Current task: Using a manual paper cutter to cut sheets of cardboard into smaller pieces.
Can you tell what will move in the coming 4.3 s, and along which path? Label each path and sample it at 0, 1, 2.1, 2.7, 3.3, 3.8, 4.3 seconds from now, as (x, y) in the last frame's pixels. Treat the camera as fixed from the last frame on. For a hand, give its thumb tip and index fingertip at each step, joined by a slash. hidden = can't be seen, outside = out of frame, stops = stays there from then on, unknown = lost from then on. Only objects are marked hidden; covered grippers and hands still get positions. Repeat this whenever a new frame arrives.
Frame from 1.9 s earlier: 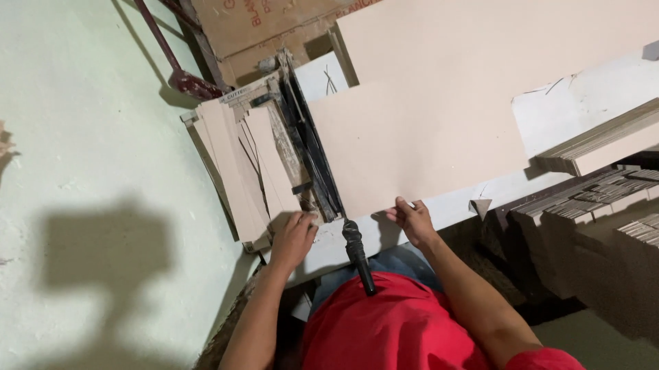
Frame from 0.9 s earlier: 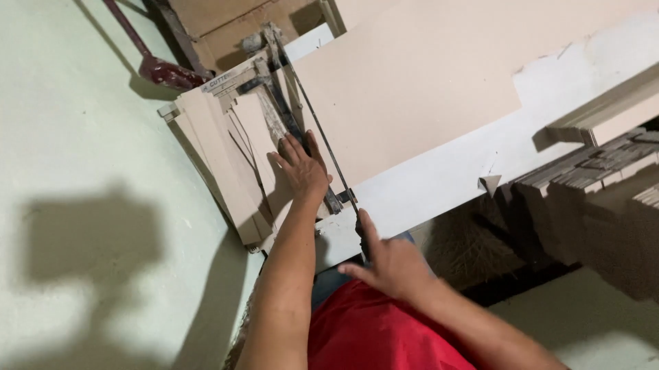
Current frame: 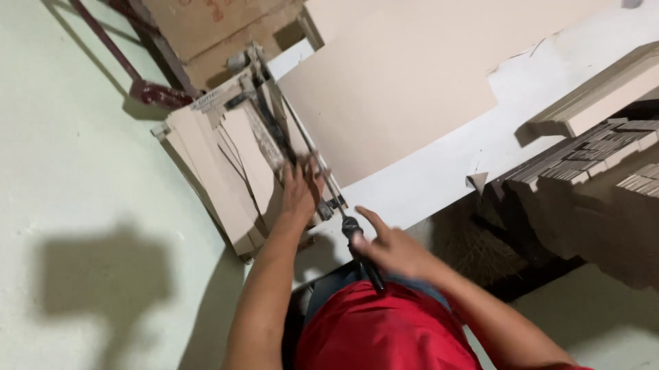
paper cutter blade arm with black handle: (354, 234) (357, 233) (357, 233) (357, 233) (356, 223) (356, 217) (354, 230)
beige cardboard sheet: (385, 96) (372, 110) (382, 97) (371, 108) (369, 102) stops
narrow cardboard strip: (297, 134) (249, 162) hidden hidden hidden hidden hidden
left hand: (327, 189)/(324, 172) (325, 186)/(295, 146) (309, 225)/(306, 219) (328, 191)/(299, 146) (328, 189)/(299, 148) (325, 189)/(298, 147) (328, 191)/(324, 170)
right hand: (354, 241)/(358, 208) (369, 179)/(371, 192) (401, 154)/(417, 160) (384, 168)/(383, 170) (360, 239)/(357, 204) (362, 231)/(357, 203) (360, 218)/(355, 199)

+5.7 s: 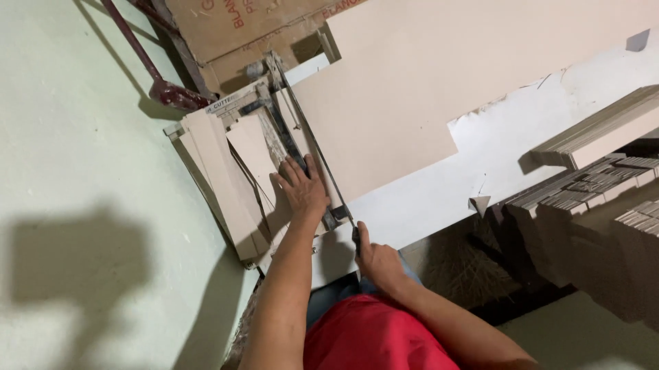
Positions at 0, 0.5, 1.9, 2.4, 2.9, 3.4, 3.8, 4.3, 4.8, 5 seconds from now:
beige cardboard sheet: (373, 119) (373, 119) (356, 123) (367, 121) (367, 124) (350, 129) (351, 126) (357, 126) (358, 123) (367, 131)
narrow cardboard strip: (304, 145) (306, 147) (258, 162) (258, 162) hidden hidden hidden hidden hidden hidden
narrow cardboard strip: hidden hidden hidden (306, 143) (264, 166) (263, 162) (263, 162) (263, 162) hidden hidden
narrow cardboard strip: hidden hidden hidden hidden hidden hidden hidden (306, 143) (263, 165) (261, 166)
left hand: (331, 200)/(306, 156) (339, 200)/(330, 199) (328, 196)/(304, 156) (333, 195)/(333, 166) (295, 218)/(301, 207) (333, 195)/(307, 154) (334, 199)/(306, 154) (332, 196)/(323, 165) (304, 219)/(305, 214) (303, 202)/(299, 191)
right hand: (360, 254)/(362, 219) (365, 232)/(366, 214) (349, 270)/(358, 221) (353, 264)/(369, 219) (396, 170)/(407, 175) (381, 182)/(379, 186) (354, 256)/(359, 215) (355, 260)/(368, 216) (389, 173)/(402, 177) (401, 189)/(400, 191)

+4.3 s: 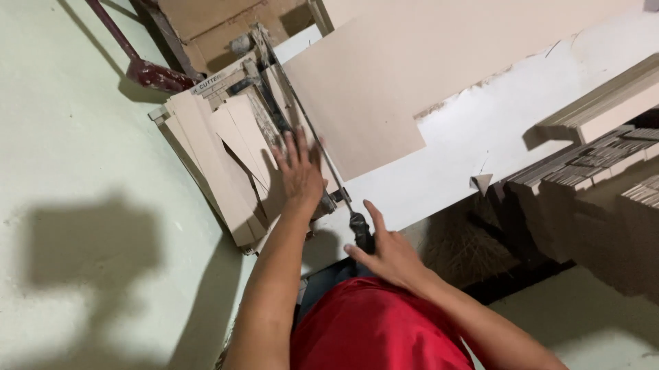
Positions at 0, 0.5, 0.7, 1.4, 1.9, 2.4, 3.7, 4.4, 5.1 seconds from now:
beige cardboard sheet: (353, 106) (354, 102) (363, 111) (362, 124) (337, 114) (339, 107) (346, 109) (331, 114) (332, 107)
narrow cardboard strip: (300, 125) (256, 150) (254, 151) (250, 148) (250, 148) (250, 148) hidden hidden hidden
left hand: (328, 180)/(318, 148) (301, 205)/(302, 199) (299, 188)/(295, 176) (308, 171)/(295, 146) (317, 167)/(297, 135) (320, 175)/(296, 141) (305, 205)/(302, 201) (325, 179)/(298, 136) (326, 178)/(302, 139)
right hand: (354, 246)/(366, 200) (388, 155)/(401, 158) (400, 170)/(399, 172) (403, 173)/(404, 181) (379, 169)/(379, 173) (349, 229)/(357, 192) (391, 154)/(399, 161) (371, 168)/(369, 178) (356, 238)/(362, 197)

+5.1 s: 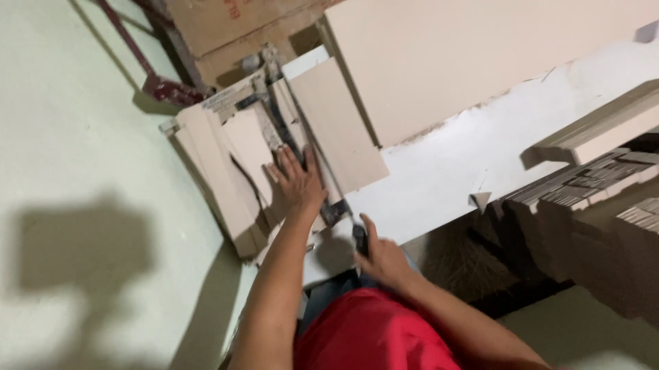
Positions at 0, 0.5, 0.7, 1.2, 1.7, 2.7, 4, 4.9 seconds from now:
beige cardboard sheet: (337, 126) (338, 127) (344, 138) (328, 146) (324, 138) (337, 131) (330, 131) (316, 141)
narrow cardboard strip: (301, 139) (261, 166) (258, 163) (262, 163) (263, 159) (263, 159) hidden hidden
narrow cardboard strip: hidden hidden hidden hidden hidden (303, 142) (264, 165) (265, 162)
left hand: (329, 194)/(307, 155) (312, 216)/(310, 214) (298, 191)/(282, 173) (284, 179)/(266, 150) (327, 189)/(300, 163) (329, 192)/(311, 149) (307, 211)/(304, 197) (328, 188)/(302, 154)
right hand: (358, 254)/(364, 214) (381, 164)/(392, 148) (394, 171)/(393, 156) (378, 185)/(371, 165) (375, 197)/(368, 178) (358, 258)/(365, 217) (363, 165)/(367, 152) (355, 193)/(359, 173)

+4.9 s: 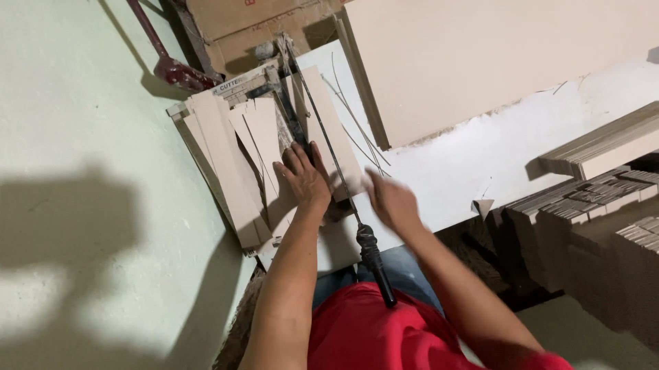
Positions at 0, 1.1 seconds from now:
beige cardboard sheet: (324, 136) (335, 128)
left hand: (333, 184)/(310, 148) (342, 223)/(339, 228)
right hand: (363, 191)/(367, 171) (355, 186)/(344, 172)

